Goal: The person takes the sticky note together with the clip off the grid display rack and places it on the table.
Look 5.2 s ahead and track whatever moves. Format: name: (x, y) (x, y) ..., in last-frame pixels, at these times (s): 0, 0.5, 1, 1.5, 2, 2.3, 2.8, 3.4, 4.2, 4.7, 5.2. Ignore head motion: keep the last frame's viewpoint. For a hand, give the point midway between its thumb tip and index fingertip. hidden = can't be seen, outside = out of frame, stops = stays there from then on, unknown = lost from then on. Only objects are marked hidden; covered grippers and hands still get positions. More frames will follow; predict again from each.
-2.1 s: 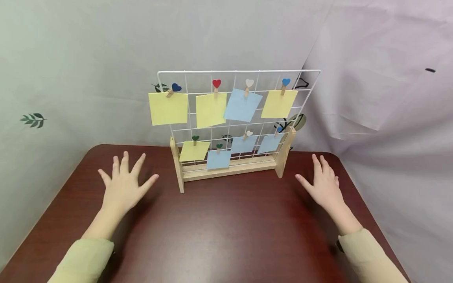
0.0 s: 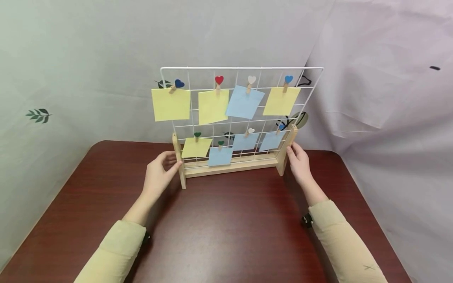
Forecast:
left hand: (174, 158) (174, 158) (174, 157) (173, 158) (173, 159) (173, 159) (173, 164) (172, 167) (159, 143) (146, 125) (138, 110)
right hand: (287, 143) (287, 145) (288, 145) (287, 146) (288, 145) (288, 145) (289, 146) (296, 145) (303, 127) (285, 117) (262, 105)

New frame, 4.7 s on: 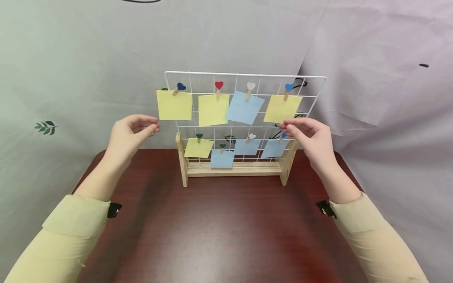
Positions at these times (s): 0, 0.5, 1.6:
left hand: (151, 123) (144, 108) (151, 96)
right hand: (283, 124) (258, 111) (194, 89)

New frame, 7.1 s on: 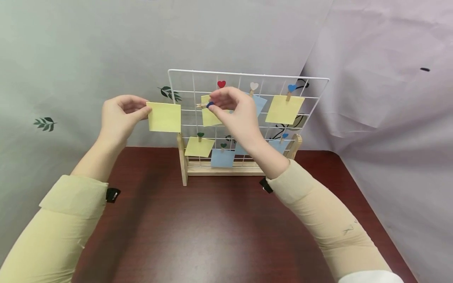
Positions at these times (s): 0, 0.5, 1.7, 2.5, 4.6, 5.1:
yellow sticky note: (164, 117) (159, 127) (138, 162) hidden hidden (111, 178)
wooden clip with dark blue heart: (207, 105) (222, 118) (252, 151) (278, 176) (304, 184) (305, 183)
left hand: (145, 105) (138, 117) (119, 154) unknown
right hand: (206, 99) (223, 113) (253, 148) (279, 175) (306, 184) (305, 184)

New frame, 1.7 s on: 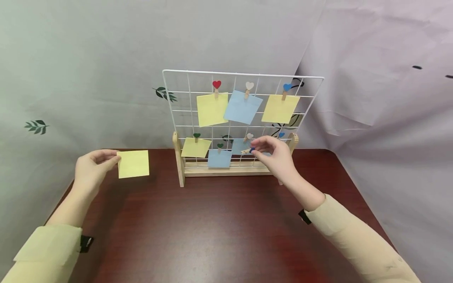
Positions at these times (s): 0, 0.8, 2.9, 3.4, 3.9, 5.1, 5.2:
yellow sticky note: (133, 164) hidden hidden (107, 180) (105, 181) stops
wooden clip with dark blue heart: (249, 151) (275, 175) (301, 183) stops
right hand: (249, 148) (276, 174) (303, 183) stops

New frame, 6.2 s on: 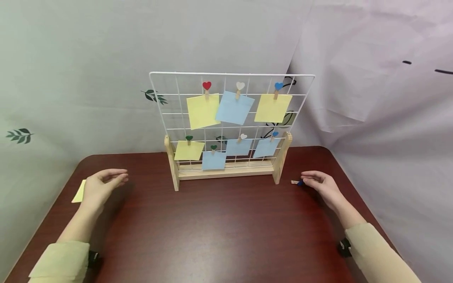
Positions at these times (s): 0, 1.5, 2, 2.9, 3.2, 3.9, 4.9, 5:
left hand: (119, 175) (165, 174) (175, 168) (185, 151) (187, 146) (184, 132) (179, 114) (178, 112)
right hand: (301, 179) (272, 175) (263, 171) (248, 157) (245, 152) (233, 143) (218, 116) (218, 111)

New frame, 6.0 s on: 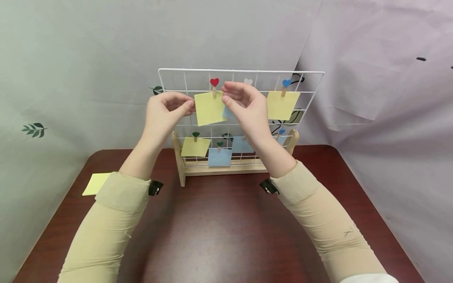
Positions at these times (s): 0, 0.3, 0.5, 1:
right hand: (220, 89) (219, 85) (218, 84) (214, 81)

